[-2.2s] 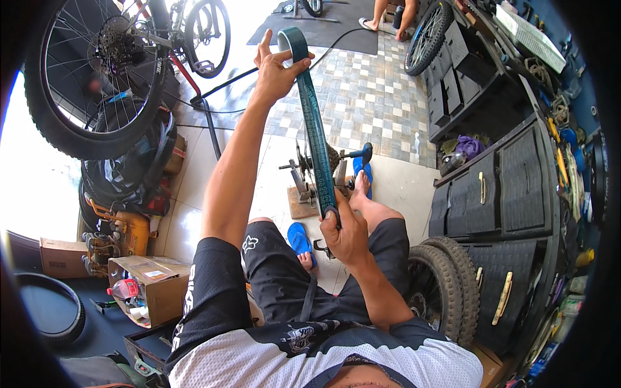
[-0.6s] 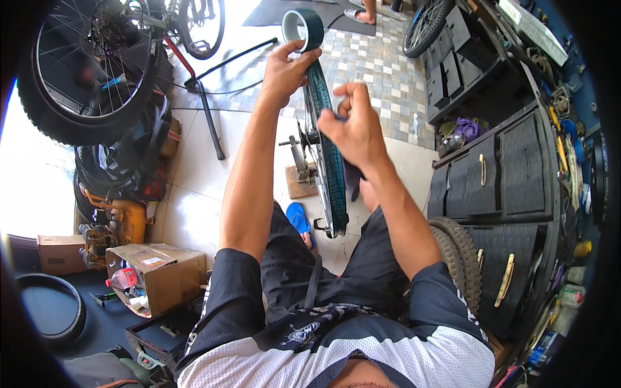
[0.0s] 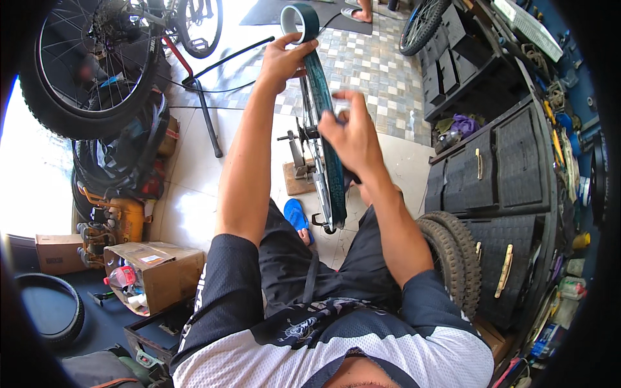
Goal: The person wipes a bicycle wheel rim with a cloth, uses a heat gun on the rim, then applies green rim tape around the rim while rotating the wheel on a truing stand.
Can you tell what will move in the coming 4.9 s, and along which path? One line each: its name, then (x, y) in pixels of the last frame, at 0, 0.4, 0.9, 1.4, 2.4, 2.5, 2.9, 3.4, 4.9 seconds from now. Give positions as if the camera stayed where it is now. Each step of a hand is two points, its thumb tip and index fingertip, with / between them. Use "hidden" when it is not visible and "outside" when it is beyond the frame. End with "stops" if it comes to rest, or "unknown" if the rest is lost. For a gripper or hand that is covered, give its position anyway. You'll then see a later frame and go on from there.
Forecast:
roll of green rim tape: (300, 23) (300, 22) (315, 65) (326, 87) outside outside (297, 1) (296, 10) (296, 22)
bare bicycle wheel without tire: (320, 138) (323, 135) (329, 161) (322, 134) stops
dark cloth: (349, 177) (349, 193) (353, 179) (342, 213) (337, 178) (337, 178) (337, 179) (335, 180) (364, 195)
left hand: (316, 44)/(303, 38) (317, 42)/(304, 38) (330, 95)/(322, 80) (335, 102)/(345, 89) (314, 6)/outside (314, 8)/outside (314, 21)/(311, 9) (313, 29)/(309, 18) (315, 39)/(304, 39)
right hand: (323, 116)/(337, 99) (334, 165)/(354, 137) (326, 121)/(334, 111) (329, 161)/(333, 147) (331, 174)/(333, 159) (331, 175)/(333, 160) (331, 175)/(334, 159) (329, 176)/(334, 160) (330, 141)/(346, 116)

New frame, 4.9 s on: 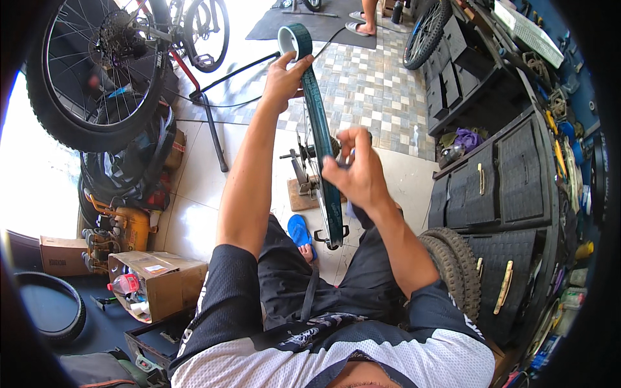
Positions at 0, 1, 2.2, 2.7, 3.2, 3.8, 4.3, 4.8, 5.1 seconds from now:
roll of green rim tape: (295, 42) (295, 42) (303, 77) (292, 13) (292, 19) (294, 34) (296, 40) stops
dark cloth: (360, 214) (354, 243) (344, 235) (334, 194) stops
left hand: (313, 59)/(304, 58) (313, 57)/(303, 58) (299, 52)/(322, 61) (304, 22)/(313, 18) (309, 39)/(308, 29) (311, 51)/(310, 42) (312, 57)/(311, 46) (309, 58)/(306, 48) (309, 57)/(306, 55)
right hand: (327, 162)/(343, 137) (331, 193)/(351, 167) (326, 183)/(330, 165) (328, 188)/(330, 172) stops

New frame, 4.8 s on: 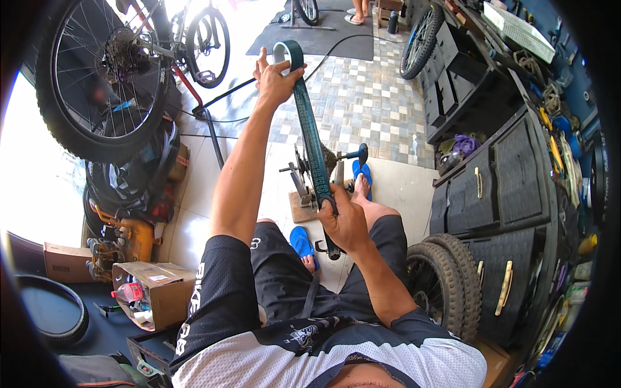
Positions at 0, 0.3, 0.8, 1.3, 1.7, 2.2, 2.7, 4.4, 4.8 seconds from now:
roll of green rim tape: (288, 57) (288, 57) (291, 60) (297, 75) (291, 59) (292, 66) (303, 107) (283, 33) (285, 41)
bare bicycle wheel without tire: (315, 165) (314, 167) (315, 165) (319, 175) (316, 169) (315, 165) (322, 197) (316, 166) (314, 163)
dark cloth: (329, 206) (328, 207) (349, 227) (342, 175) (344, 249) (345, 229) (346, 216) (334, 218) (331, 215)
left hand: (303, 74)/(300, 65) (303, 73)/(300, 71) (307, 79)/(307, 78) (312, 99)/(309, 92) (306, 77)/(300, 73) (309, 86)/(306, 82) (316, 133)/(313, 119) (301, 50)/(301, 42) (303, 58)/(301, 49)
right hand: (323, 202)/(326, 186) (323, 202)/(324, 185) (323, 181)/(341, 155) (306, 115)/(329, 98) (326, 210)/(341, 187) (323, 182)/(342, 155) (318, 162)/(334, 140) (326, 215)/(329, 198) (324, 213)/(329, 194)

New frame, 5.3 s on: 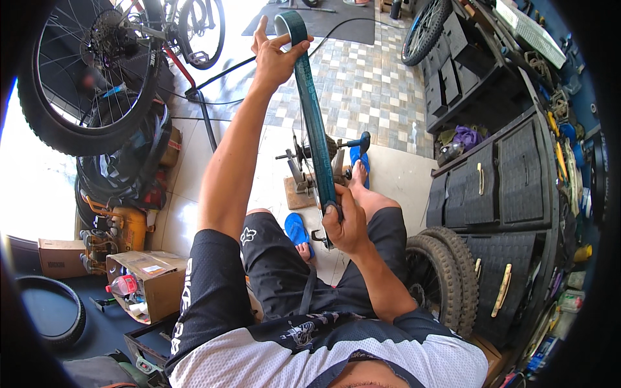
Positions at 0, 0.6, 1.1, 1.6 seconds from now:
dark cloth: (333, 210) (332, 210) (332, 207) (347, 242)
left hand: (310, 47)/(306, 38) (309, 53)/(305, 43) (309, 53)/(302, 48) (309, 52)/(301, 53)
right hand: (326, 207)/(330, 185) (324, 207)/(329, 186) (324, 204)/(327, 184) (330, 199)/(339, 175)

